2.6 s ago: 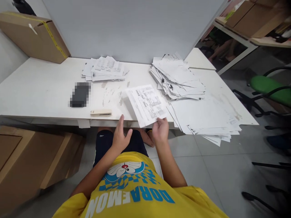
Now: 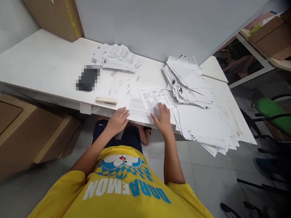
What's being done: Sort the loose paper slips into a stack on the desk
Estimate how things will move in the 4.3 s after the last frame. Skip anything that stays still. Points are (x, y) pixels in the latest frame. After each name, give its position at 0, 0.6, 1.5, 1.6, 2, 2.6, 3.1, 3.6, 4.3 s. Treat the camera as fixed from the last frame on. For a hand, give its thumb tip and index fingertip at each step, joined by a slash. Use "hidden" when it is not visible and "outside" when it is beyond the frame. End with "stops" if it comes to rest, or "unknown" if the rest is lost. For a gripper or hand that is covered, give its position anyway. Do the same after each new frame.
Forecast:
printed paper slips (thin set): (152, 102) (144, 110) (145, 120) (143, 121) (138, 120) (139, 119) (136, 121) (134, 117) (135, 120)
left hand: (127, 119)/(131, 116) (129, 119)/(130, 112) (124, 127)/(127, 127) (125, 129)/(127, 127) (122, 134)/(125, 123) (110, 111)/(111, 99) (111, 108)/(112, 99) stops
right hand: (151, 114)/(155, 105) (136, 121)/(132, 116) (165, 123)/(157, 123) (167, 123)/(156, 123) (150, 127)/(151, 120) (150, 127)/(150, 121) (145, 126)/(144, 122) (145, 125)/(147, 118) (148, 127)/(152, 118)

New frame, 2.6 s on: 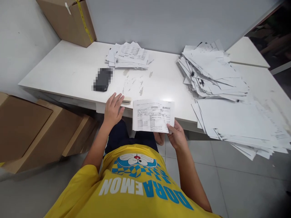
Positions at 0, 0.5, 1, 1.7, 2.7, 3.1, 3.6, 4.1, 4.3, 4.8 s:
printed paper slips (thin set): (154, 116) (150, 117) (147, 113) (149, 116) (144, 117) (144, 115) (151, 118) (182, 140) (187, 148) (176, 145)
left hand: (124, 108)/(125, 97) (125, 105)/(125, 96) (124, 106)/(124, 96) (124, 106)/(124, 96) (125, 105)/(125, 97) (123, 104)/(126, 99) (122, 104)/(124, 96) (122, 101)/(123, 94) (122, 101)/(123, 93) (122, 100)/(122, 91)
right hand: (167, 123)/(166, 117) (161, 123)/(159, 118) (161, 121)/(162, 114) (164, 123)/(168, 114) (162, 123)/(163, 116) (162, 122)/(163, 115) (168, 126)/(169, 118) (190, 150)/(193, 141) (194, 156)/(196, 145) (189, 151)/(189, 138)

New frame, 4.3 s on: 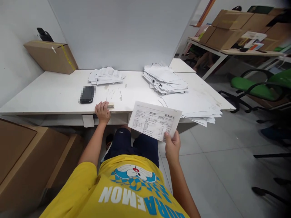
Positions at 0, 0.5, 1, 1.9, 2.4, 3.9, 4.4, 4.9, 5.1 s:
printed paper slips (thin set): (155, 121) (145, 119) (137, 114) (132, 97) (113, 71) (117, 76) stops
printed paper slip: hidden hidden hidden hidden hidden (185, 99) (172, 102) (159, 106) (157, 107)
left hand: (108, 109)/(108, 103) (107, 108)/(107, 102) (107, 107)/(106, 101) (106, 111)/(105, 106) (106, 112)/(107, 106) (107, 107)/(105, 103) (112, 110)/(108, 101) (145, 111)/(153, 109) (145, 109)/(151, 107)
right hand: (166, 131)/(167, 125) (161, 128)/(160, 120) (153, 120)/(150, 115) (143, 101)/(142, 98) (122, 80)/(123, 75) (192, 110)/(189, 110) (179, 111)/(176, 110) (165, 117)/(160, 111) (169, 117)/(170, 109)

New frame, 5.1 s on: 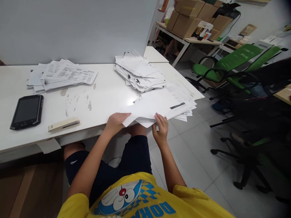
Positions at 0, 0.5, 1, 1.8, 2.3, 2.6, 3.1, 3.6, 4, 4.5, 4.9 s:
printed paper slip with logo: hidden (146, 112) (140, 115) (128, 125) (113, 137) (108, 142) (101, 110) (102, 113) (105, 131) (104, 135) (102, 135)
printed paper slip: (139, 114) (120, 96) (109, 103) (107, 141) (101, 146) (108, 168) hidden hidden hidden hidden hidden
left hand: (125, 119)/(131, 115) (106, 104)/(105, 102) (105, 105)/(102, 99) (93, 140)/(99, 132) (101, 143)/(101, 137) (96, 146)/(96, 140) (78, 118)/(79, 111) (81, 120)/(72, 109) (70, 140)/(60, 130) (84, 136)/(73, 126) (85, 133)/(75, 124)
right hand: (154, 124)/(153, 115) (156, 122)/(151, 120) (149, 121)/(156, 126) (136, 130)/(136, 124) (129, 130)/(129, 120) (134, 135)/(141, 121) (126, 111)/(127, 107) (125, 114)/(125, 111) (126, 130)/(127, 123) (124, 130)/(124, 124) (123, 130)/(124, 123)

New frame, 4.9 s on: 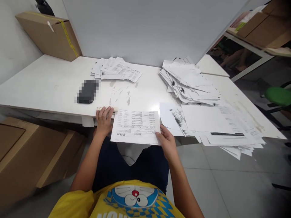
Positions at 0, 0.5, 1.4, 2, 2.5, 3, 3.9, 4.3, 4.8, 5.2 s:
printed paper slip with logo: (135, 127) (135, 126) (150, 116) (131, 72) (122, 69) (124, 67) stops
paper slip with blank back: (173, 119) (173, 119) (173, 119) (173, 119) (173, 119) (173, 119) (174, 114) (173, 113) (173, 100) (171, 103)
printed paper slip: hidden hidden hidden hidden hidden hidden (194, 118) (189, 113) (196, 110) (248, 99)
left hand: (117, 119)/(113, 109) (112, 112)/(115, 106) (111, 114)/(115, 105) (111, 118)/(114, 107) (112, 115)/(113, 106) (114, 114)/(112, 103) (161, 121)/(169, 117) (160, 112)/(165, 111) (153, 101)/(152, 98) unknown
right hand: (155, 130)/(155, 124) (155, 131)/(154, 125) (170, 123)/(172, 116) (140, 77)/(142, 74) (133, 77)/(136, 70) (131, 73)/(138, 71) (192, 123)/(196, 115) (190, 121)/(196, 113) (206, 115)/(207, 111) (257, 117)/(249, 108)

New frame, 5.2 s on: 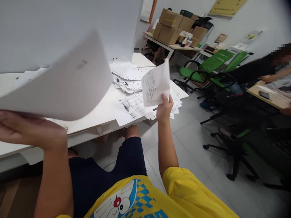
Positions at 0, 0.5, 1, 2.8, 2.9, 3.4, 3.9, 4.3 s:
paper slip with blank back: (110, 104) (111, 108) (115, 116) (83, 126) (90, 130) (98, 133) (101, 133) (98, 134)
printed paper slip: (156, 85) (128, 90) hidden hidden hidden hidden hidden hidden
cream stapler: (51, 130) (51, 130) (51, 130) hidden (57, 128) (55, 133) (57, 133) (58, 133)
right hand: (163, 94)/(159, 90) (131, 111)/(127, 110) (134, 113)/(122, 114) (111, 122)/(105, 113) (111, 126)/(106, 117) (118, 130)/(113, 118) (119, 130)/(113, 117) (115, 130)/(111, 118)

